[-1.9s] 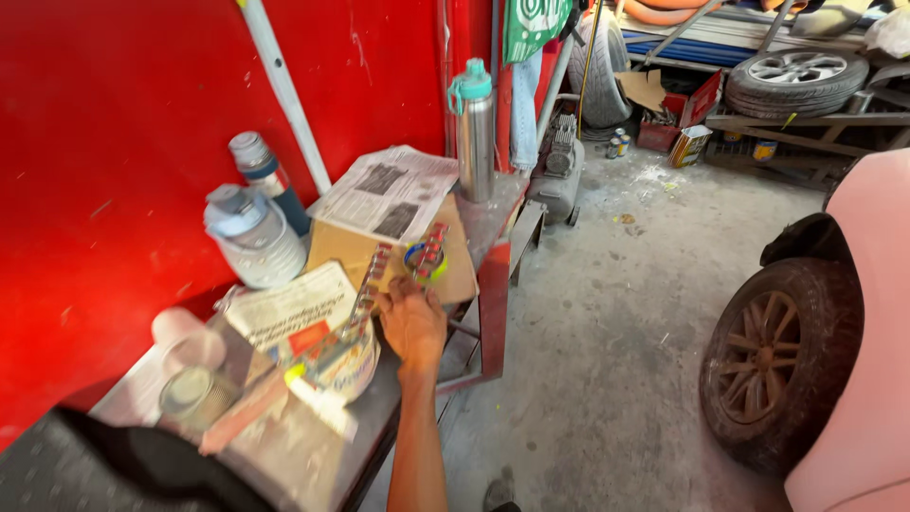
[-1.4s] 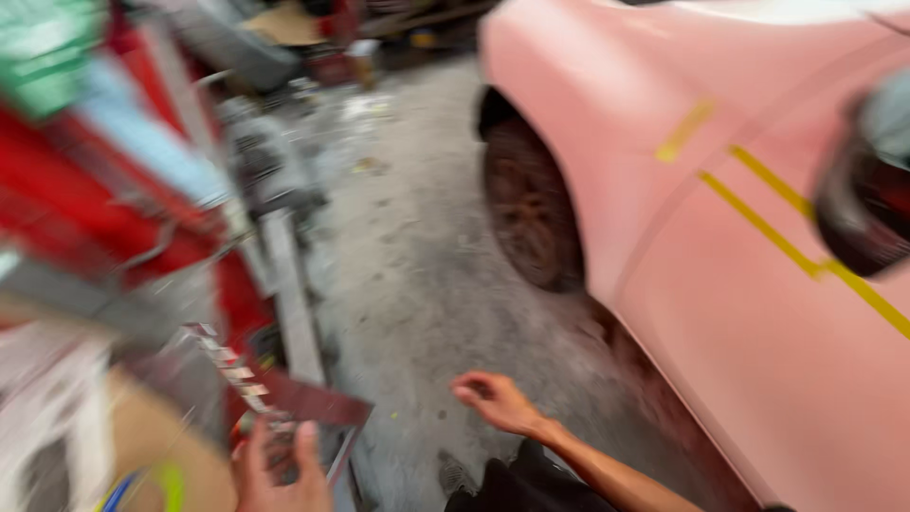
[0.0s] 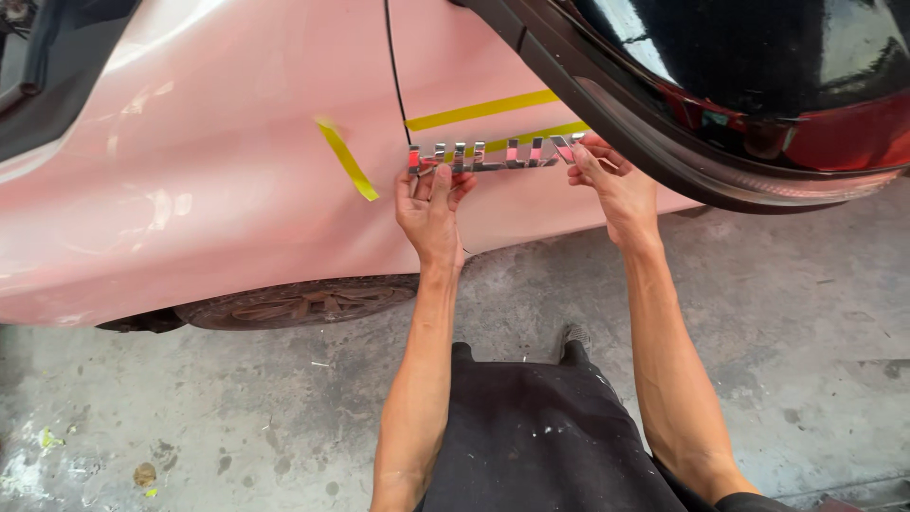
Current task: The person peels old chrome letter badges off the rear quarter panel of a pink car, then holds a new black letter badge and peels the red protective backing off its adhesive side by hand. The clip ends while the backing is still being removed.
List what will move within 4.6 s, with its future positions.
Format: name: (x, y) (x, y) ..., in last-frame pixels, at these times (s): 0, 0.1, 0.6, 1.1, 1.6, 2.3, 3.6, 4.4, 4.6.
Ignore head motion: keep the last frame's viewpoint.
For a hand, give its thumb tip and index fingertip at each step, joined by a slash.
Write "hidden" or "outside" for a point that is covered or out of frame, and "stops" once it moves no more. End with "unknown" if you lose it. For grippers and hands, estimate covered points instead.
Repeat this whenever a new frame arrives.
chrome HILUX letter badge with red backing: (496, 154) (495, 145) (490, 136) (482, 133) (476, 131) (489, 134) (448, 148) (441, 150) (448, 146)
left hand: (444, 170)/(428, 160) (441, 164)/(412, 152) (417, 161)/(414, 150) (412, 154)/(408, 149) (408, 153)/(403, 145) (412, 155)/(408, 150) (392, 160)/(388, 157) stops
right hand: (581, 153)/(584, 145) (580, 144)/(583, 132) (571, 120)/(579, 110) (562, 118)/(573, 112) (559, 120)/(573, 112) (569, 123)/(582, 113) (515, 171)/(515, 173) (513, 167)/(521, 163) (521, 163)/(514, 165)

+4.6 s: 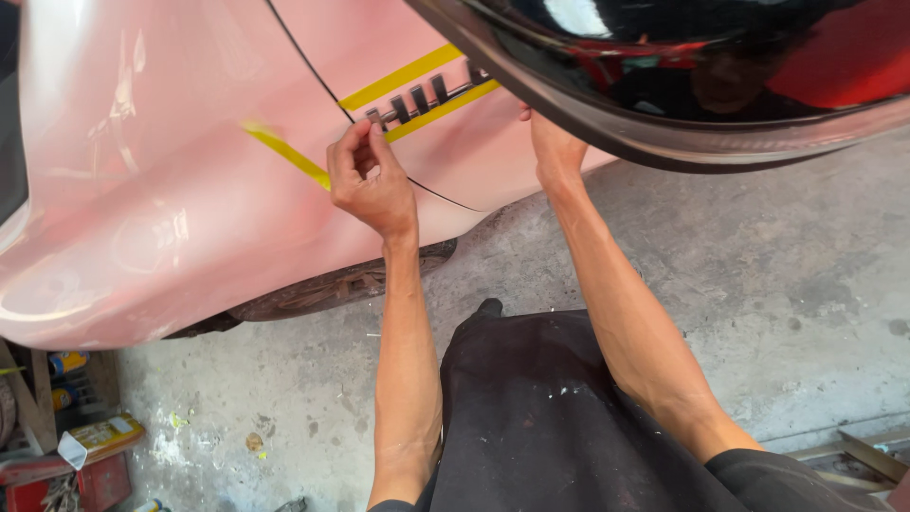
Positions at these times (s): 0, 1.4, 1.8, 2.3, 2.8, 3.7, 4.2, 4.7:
chrome HILUX letter badge with red backing: (437, 92) (431, 107) (432, 111) (442, 107) (434, 110) (434, 84) (395, 108) (386, 109)
left hand: (374, 127)/(368, 123) (375, 139)/(369, 138) (377, 143)/(370, 141) (377, 144)/(371, 140) (372, 146)/(364, 143) (363, 121)/(356, 119) (356, 114)/(350, 119) (355, 109)/(353, 128)
right hand: (534, 91)/(526, 95) (527, 107)/(535, 97) (532, 112)/(533, 110) (544, 97)/(534, 100) (530, 105)/(526, 112) (531, 61)/(520, 60) unknown

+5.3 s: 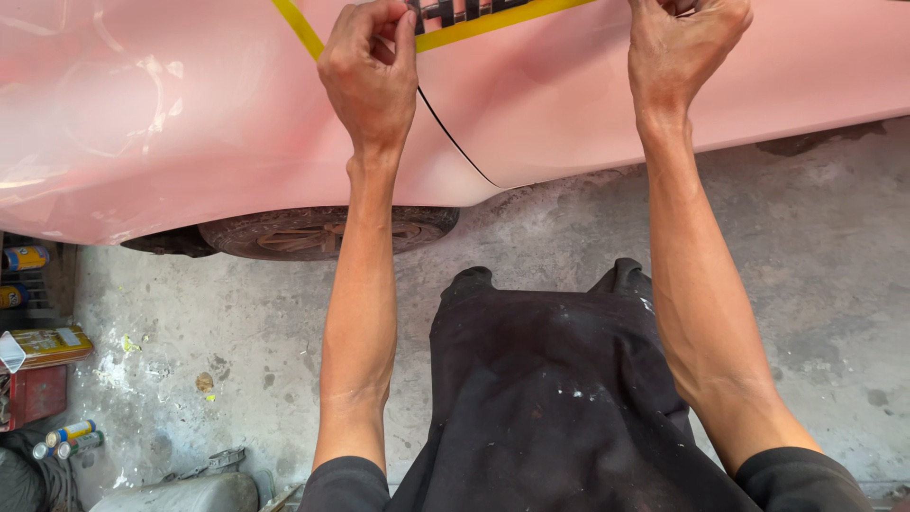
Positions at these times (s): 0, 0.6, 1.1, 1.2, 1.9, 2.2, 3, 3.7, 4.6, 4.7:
chrome HILUX letter badge with red backing: (476, 9) (503, 1) outside outside (491, 16) (490, 12) (562, 1) (551, 35) (462, 458) (462, 465)
strip of yellow masking tape: outside outside outside outside outside outside (608, 262) stops
left hand: (410, 12)/(403, 12) (407, 18)/(400, 15) (407, 18)/(399, 14) (396, 13)/(385, 1) (384, 3)/outside (457, 64)/(456, 61) (402, 324)/(397, 314) (434, 320)/(429, 313) (578, 371)/(576, 357) (604, 412)/(603, 394)
right hand: outside/(678, 29) outside/(646, 7) outside outside (584, 10)/outside (587, 3)/outside outside outside (495, 461)/(507, 431) (490, 475)/(505, 445)

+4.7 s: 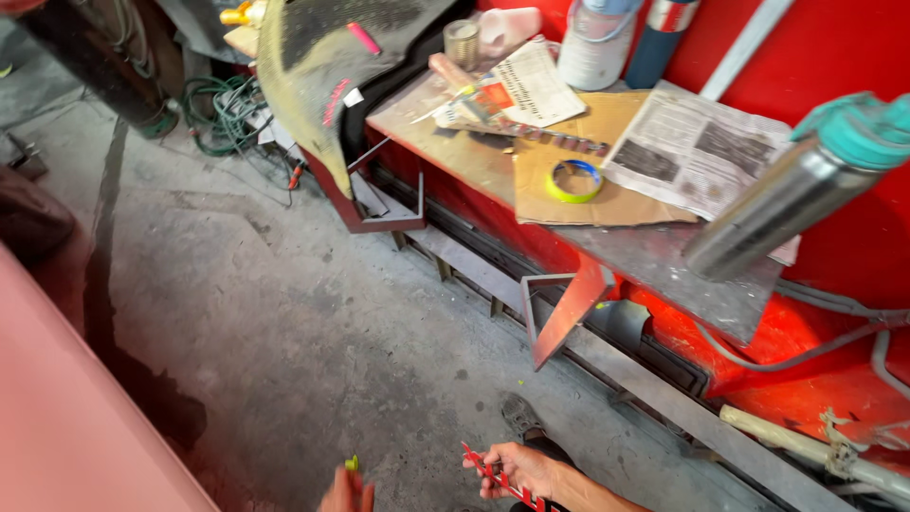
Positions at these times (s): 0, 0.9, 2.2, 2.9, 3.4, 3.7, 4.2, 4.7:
chrome HILUX letter badge with red backing: (505, 481) (518, 389) (457, 300) (389, 256) (368, 413) (329, 502) outside outside
pink utility knife: (364, 38) (364, 38) (366, 58) (381, 343) (413, 507) outside outside outside
left hand: (371, 446)/(363, 456) (477, 465)/(466, 477) (365, 66)/(376, 57) (397, 343)/(401, 344) (379, 495)/(396, 464) outside outside outside
right hand: (488, 459)/(467, 465) (486, 371)/(469, 378) (448, 300)/(441, 299) (384, 219)/(353, 222) (331, 383)/(327, 368) (307, 474)/(298, 457) outside outside

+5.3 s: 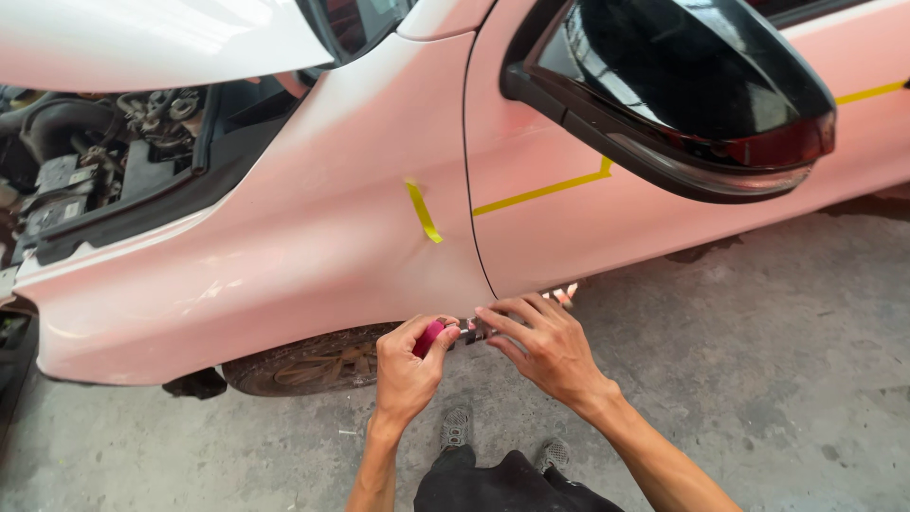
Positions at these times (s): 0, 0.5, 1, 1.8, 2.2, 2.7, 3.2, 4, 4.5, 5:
chrome HILUX letter badge with red backing: (515, 313) (504, 369) (585, 406) (602, 432) (603, 458) (585, 487) (578, 491) (578, 490) (578, 490) (576, 467)
pink utility knife: (428, 338) (435, 314) (475, 341) (455, 360) (466, 373) (422, 378) (370, 383) (364, 381) (357, 388) (425, 378)
left hand: (455, 328)/(451, 321) (440, 316)/(454, 306) (470, 345)/(487, 310) (460, 357)/(463, 318) (474, 384)/(489, 356) (502, 421)/(517, 391) (517, 418)/(522, 406) (516, 422)/(526, 406) (513, 428)/(521, 409) (511, 407)/(518, 384)
right hand: (491, 343)/(478, 307) (502, 357)/(493, 318) (613, 370)/(550, 318) (596, 375)/(532, 344) (595, 409)/(533, 377) (607, 465)/(538, 424) (605, 475)/(545, 439) (605, 468)/(547, 438) (601, 469)/(540, 437) (585, 437)/(524, 402)

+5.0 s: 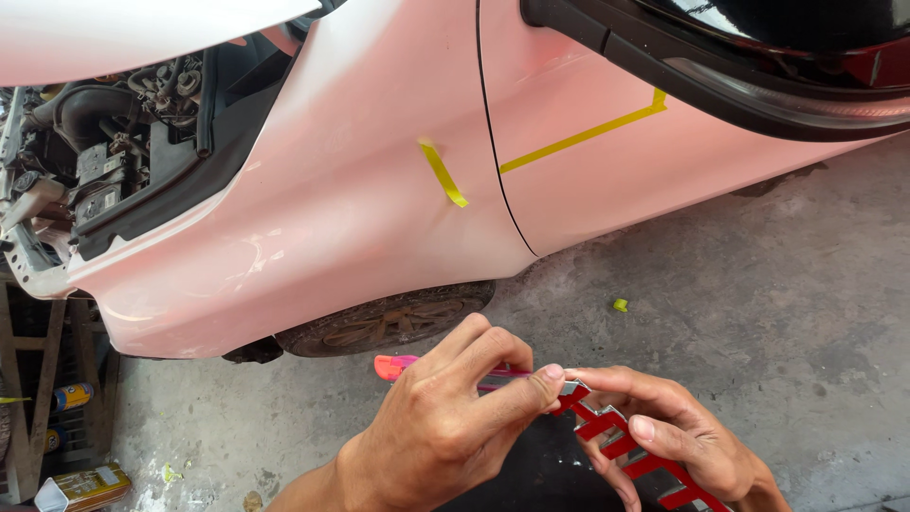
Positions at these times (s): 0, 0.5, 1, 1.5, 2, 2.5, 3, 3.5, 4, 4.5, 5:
chrome HILUX letter badge with red backing: (628, 449) (603, 421) (577, 398) (572, 405) (571, 408) (570, 414) (630, 415) (619, 431) (612, 440) (613, 431) (600, 420)
pink utility knife: (455, 373) (480, 364) (414, 345) (405, 342) (395, 340) (393, 344) (488, 371) (383, 361) (382, 362) (383, 354) (443, 363)
left hand: (552, 401)/(559, 379) (528, 366)/(512, 349) (537, 371)/(526, 361) (538, 382)/(523, 369) (536, 393)/(518, 381) (532, 410)/(519, 381) (512, 372)/(516, 341) (545, 395)/(545, 376) (550, 405)/(550, 389) (540, 404)/(546, 392) (512, 368)/(497, 355)
right hand: (638, 421)/(569, 376) (604, 404)/(551, 347) (585, 423)/(542, 345) (574, 436)/(536, 356) (579, 442)/(541, 365) (576, 441)/(529, 365) (638, 377)/(565, 328) (637, 414)/(589, 368) (635, 430)/(582, 384) (621, 411)/(576, 372) (603, 409)/(546, 348)

